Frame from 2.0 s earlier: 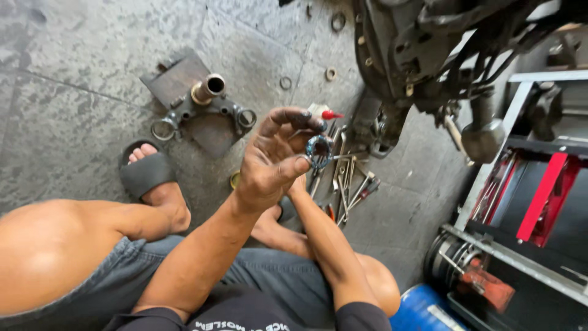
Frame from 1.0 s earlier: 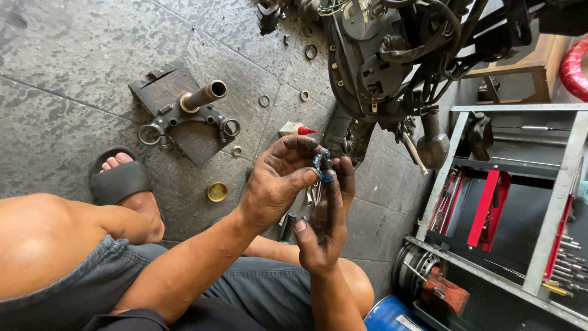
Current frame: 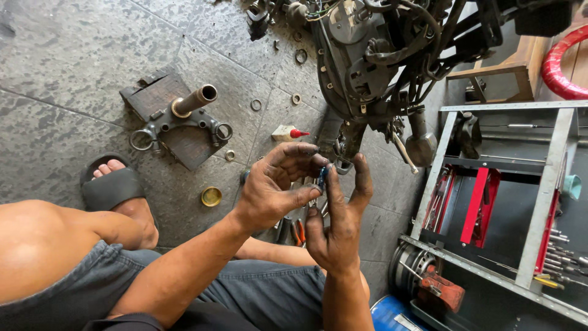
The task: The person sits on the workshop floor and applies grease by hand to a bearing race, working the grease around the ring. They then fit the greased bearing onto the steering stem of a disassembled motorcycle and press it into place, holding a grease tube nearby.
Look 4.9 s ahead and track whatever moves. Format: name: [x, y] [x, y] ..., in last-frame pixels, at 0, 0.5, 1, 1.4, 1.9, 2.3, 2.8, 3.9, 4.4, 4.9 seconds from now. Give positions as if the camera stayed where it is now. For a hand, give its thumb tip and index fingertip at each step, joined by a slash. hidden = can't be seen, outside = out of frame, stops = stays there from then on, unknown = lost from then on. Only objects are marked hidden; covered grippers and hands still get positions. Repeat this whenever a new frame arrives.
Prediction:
blue greased bearing ring: [322, 178] [319, 177] [315, 175] [311, 172] [302, 161] [297, 162] [302, 169] [310, 172] [309, 182] [314, 178]
left hand: [314, 193]/[312, 150] [309, 191]/[310, 139] [303, 189]/[304, 133] [296, 181]/[300, 134] [287, 170]/[290, 133] [285, 173]/[283, 138] [289, 179]/[289, 142] [297, 170]/[308, 144] [301, 167]/[313, 160] [301, 174]/[310, 152]
right hand: [317, 209]/[332, 169] [322, 200]/[330, 163] [325, 201]/[332, 165] [323, 202]/[325, 169] [300, 212]/[312, 176] [296, 212]/[312, 176] [306, 214]/[317, 174] [333, 207]/[331, 170] [344, 201]/[321, 180] [339, 218]/[323, 186]

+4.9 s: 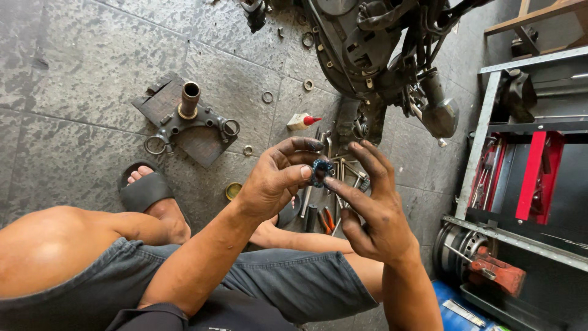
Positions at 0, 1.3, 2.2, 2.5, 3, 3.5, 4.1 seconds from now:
blue greased bearing ring: [322, 172] [322, 168] [320, 186] [320, 185] [317, 172] [317, 176] [311, 167]
left hand: [307, 170]/[316, 145] [314, 183]/[306, 139] [307, 179]/[330, 171] [307, 179]/[329, 171] [303, 171]/[321, 156] [305, 185]/[322, 161] [298, 179]/[313, 151]
right hand: [352, 212]/[329, 182] [343, 210]/[342, 169] [349, 216]/[329, 170] [339, 210]/[332, 164] [331, 221]/[325, 177] [328, 216]/[322, 181] [322, 220]/[321, 182]

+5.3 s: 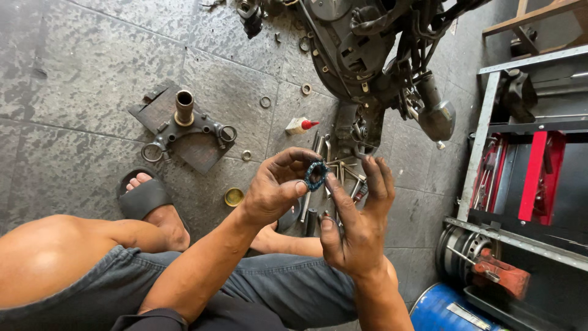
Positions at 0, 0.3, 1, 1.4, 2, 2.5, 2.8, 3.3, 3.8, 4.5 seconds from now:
blue greased bearing ring: [316, 176] [306, 159] [299, 125] [301, 99] [321, 40] [293, 71] [276, 76] [273, 75] [273, 76] [275, 67]
left hand: [304, 187]/[315, 158] [291, 168]/[305, 138] [288, 128]/[297, 105] [293, 110]/[299, 78] [311, 60]/[322, 12] [290, 79]/[296, 55] [273, 83]/[279, 61] [270, 84]/[275, 62] [272, 83]/[277, 62] [272, 79]/[277, 51]
right hand: [328, 218]/[332, 179] [329, 204]/[327, 166] [333, 161]/[342, 123] [331, 131]/[343, 97] [329, 122]/[340, 81] [323, 113]/[349, 65] [308, 119]/[331, 66] [292, 116]/[309, 65] [292, 123]/[310, 72] [299, 119]/[313, 83]

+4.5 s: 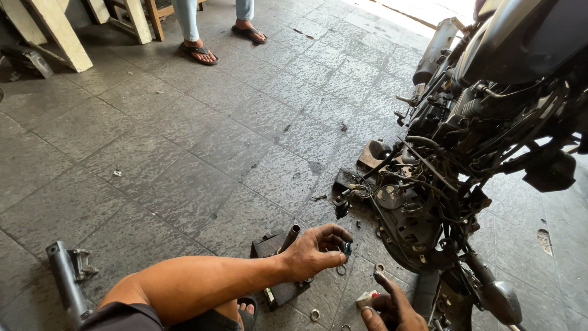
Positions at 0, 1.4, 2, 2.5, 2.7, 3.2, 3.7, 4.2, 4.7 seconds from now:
blue greased bearing ring: [346, 251] [350, 250] [352, 275] [356, 282] [355, 278] [359, 261] [359, 257] [358, 260] [375, 285]
left hand: [343, 259]/[350, 242] [344, 260]/[352, 240] [341, 287]/[353, 259] [343, 297]/[358, 267] [344, 296]/[356, 265] [352, 277]/[361, 251] [351, 262]/[359, 245] [352, 259]/[364, 250] [365, 283]/[380, 273]
right hand: [365, 302]/[381, 275] [372, 294]/[376, 277] [363, 327]/[361, 294] [361, 324]/[362, 282] outside/[359, 295] [359, 306]/[359, 281] [365, 296]/[378, 269] [373, 319]/[384, 284] outside/[390, 297]

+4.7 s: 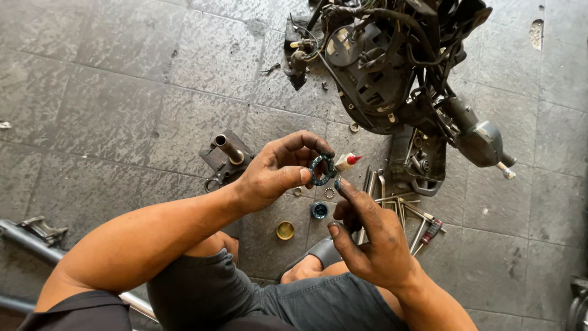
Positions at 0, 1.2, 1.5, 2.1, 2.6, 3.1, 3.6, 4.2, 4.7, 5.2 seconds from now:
blue greased bearing ring: [322, 170] [321, 167] [320, 171] [320, 179] [327, 188] [326, 170] [329, 167] [321, 143] [317, 157] [326, 172]
left hand: [307, 174]/[327, 152] [311, 181]/[321, 150] [309, 183]/[320, 152] [307, 182]/[327, 161] [319, 192]/[336, 176] [318, 165]/[332, 158] [322, 166]/[330, 161] [313, 151]/[323, 133] [303, 164]/[321, 138] [314, 184]/[329, 151]
right hand: [333, 228]/[341, 180] [323, 227]/[325, 187] [324, 222]/[323, 183] [339, 221]/[345, 174] [338, 226]/[335, 169] [337, 186]/[347, 137] [346, 170]/[351, 126] [348, 170]/[368, 129] [346, 231]/[358, 163] [330, 229]/[339, 156]

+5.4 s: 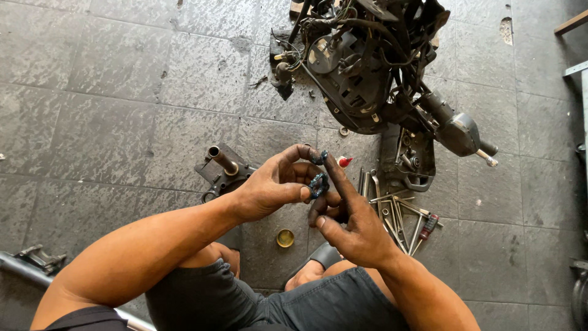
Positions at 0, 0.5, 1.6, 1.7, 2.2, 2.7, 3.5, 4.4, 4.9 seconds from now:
blue greased bearing ring: [318, 185] [314, 185] [187, 148] [185, 151] [213, 158] [224, 153] [230, 156] [231, 175] [232, 175]
left hand: [308, 193]/[321, 160] [302, 190]/[316, 158] [192, 167]/[183, 136] [191, 167]/[181, 138] [221, 173]/[203, 145] [232, 169]/[217, 140] [240, 172]/[224, 146] [239, 181]/[223, 148] [240, 189]/[219, 147]
right hand: [322, 223]/[329, 155] [329, 222]/[329, 171] [341, 217]/[337, 176] [335, 214]/[332, 176] [326, 203]/[322, 169] [328, 208]/[321, 175] [323, 216]/[316, 179] [316, 229]/[307, 185] [316, 230]/[307, 184]

